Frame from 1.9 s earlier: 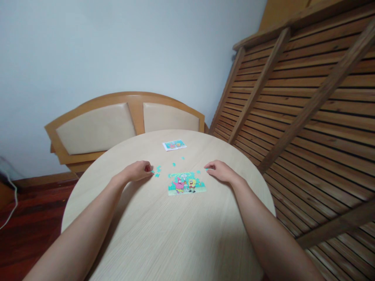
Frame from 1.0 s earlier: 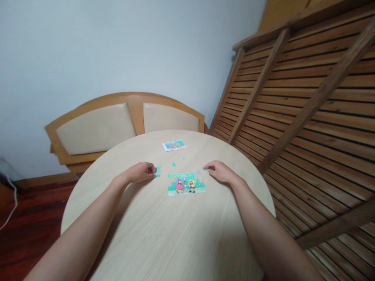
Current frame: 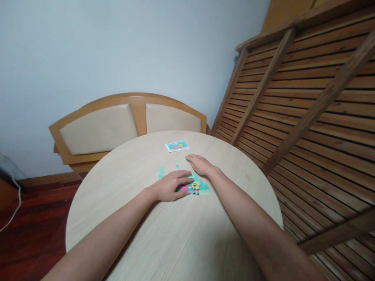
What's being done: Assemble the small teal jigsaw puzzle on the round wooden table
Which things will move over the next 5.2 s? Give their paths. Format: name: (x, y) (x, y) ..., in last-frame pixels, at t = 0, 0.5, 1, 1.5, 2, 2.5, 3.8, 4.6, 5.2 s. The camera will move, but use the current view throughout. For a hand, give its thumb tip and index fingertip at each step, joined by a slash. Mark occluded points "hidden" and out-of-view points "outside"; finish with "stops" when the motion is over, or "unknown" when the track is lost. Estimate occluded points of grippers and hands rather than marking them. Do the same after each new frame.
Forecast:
pale teal puzzle piece: (187, 159) (196, 164) (205, 169) (205, 171) (202, 172) (199, 175) hidden hidden hidden
right hand: (191, 162)/(184, 159) (198, 167)/(194, 168) (205, 169)/(204, 168) (205, 172)/(205, 170) (201, 173)/(200, 172) (199, 176)/(198, 176) (204, 178)/(204, 174) (202, 177)/(201, 176) (203, 178)/(202, 178)

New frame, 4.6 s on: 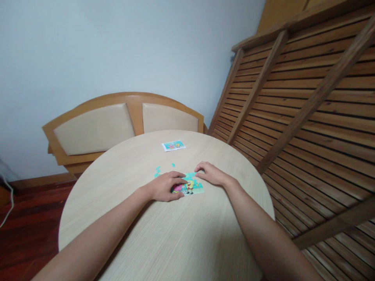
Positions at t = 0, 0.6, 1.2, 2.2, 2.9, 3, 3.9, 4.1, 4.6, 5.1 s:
left hand: (182, 196)/(189, 184) (182, 196)/(188, 185) (183, 196)/(188, 184) (179, 192)/(184, 182) (179, 192)/(184, 182) (179, 192)/(184, 183) (179, 192)/(184, 183) (179, 192)/(184, 182) (179, 192)/(184, 182) (171, 174)/(175, 166)
right hand: (196, 175)/(195, 173) (196, 176)/(195, 175) (196, 174)/(193, 175) (206, 177)/(202, 174) (198, 177)/(198, 176) (198, 176)/(198, 176) (199, 180)/(196, 177) (199, 180)/(196, 177) unknown

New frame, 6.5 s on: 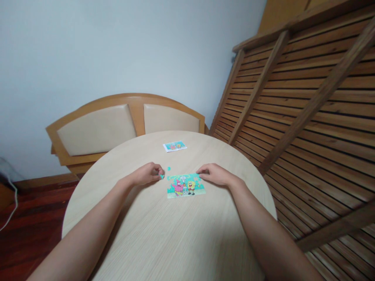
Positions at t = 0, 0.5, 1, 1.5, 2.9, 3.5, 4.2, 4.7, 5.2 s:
teal puzzle piece: (162, 176) (167, 174) (178, 175) (199, 175) (201, 180) hidden hidden hidden hidden
left hand: (161, 178)/(161, 177) (166, 172)/(167, 174) (178, 172)/(178, 174) (188, 196)/(194, 186) (187, 199)/(193, 187) (186, 191)/(190, 181) (157, 166)/(158, 163) (160, 167)/(162, 165) (161, 170)/(160, 171)
right hand: (200, 177)/(196, 176) (198, 173)/(195, 173) (187, 176)/(184, 172) (198, 176)/(197, 175) (204, 183)/(202, 184) (201, 178)/(198, 179) (199, 177)/(196, 175) stops

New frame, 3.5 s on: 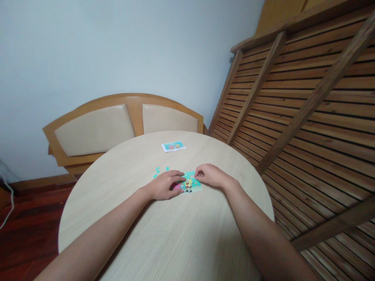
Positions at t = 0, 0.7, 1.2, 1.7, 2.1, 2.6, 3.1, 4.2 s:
teal puzzle piece: (158, 169) (158, 169) (157, 168) (157, 170) (159, 171) (168, 173) (171, 177) (171, 178)
left hand: (183, 191)/(187, 181) (155, 166)/(155, 163) (158, 168)/(159, 165) (158, 171)/(157, 171) (161, 170)/(160, 172) (166, 173)/(169, 174) (169, 176)/(170, 177) (169, 177)/(168, 179)
right hand: (198, 178)/(196, 180) (196, 178)/(194, 175) (196, 177)/(192, 175) (196, 176)/(193, 175) (191, 178)/(189, 175) (189, 184)/(187, 175) (191, 182)/(188, 175) (179, 190)/(172, 182)

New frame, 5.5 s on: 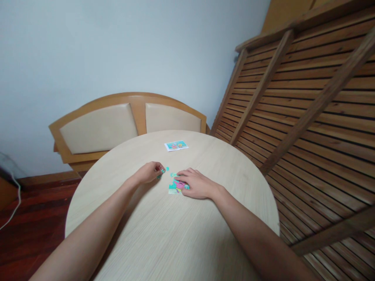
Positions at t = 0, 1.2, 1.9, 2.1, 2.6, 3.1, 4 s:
teal puzzle piece: (163, 171) (173, 177) hidden hidden hidden hidden hidden
left hand: (162, 173)/(163, 172) (172, 177)/(171, 179) (165, 171)/(167, 170) (165, 170)/(167, 169) (167, 170)/(167, 169) (164, 172)/(170, 172) (166, 172)/(165, 171)

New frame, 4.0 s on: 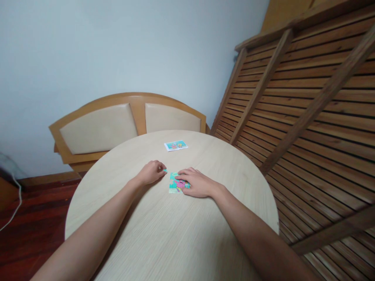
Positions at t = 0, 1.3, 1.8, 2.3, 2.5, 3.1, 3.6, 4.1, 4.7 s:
teal puzzle piece: (165, 170) (168, 173) (173, 177) hidden hidden hidden hidden hidden hidden
teal puzzle piece: hidden hidden hidden hidden hidden (159, 176) (162, 178) (165, 180) (169, 179)
left hand: (165, 172)/(165, 171) (169, 175)/(167, 173) (172, 179)/(173, 179) (172, 179)/(173, 181) (171, 179)/(173, 180) (157, 179)/(155, 177) (160, 179)/(160, 179) (164, 182)/(163, 179) (167, 180)/(166, 181)

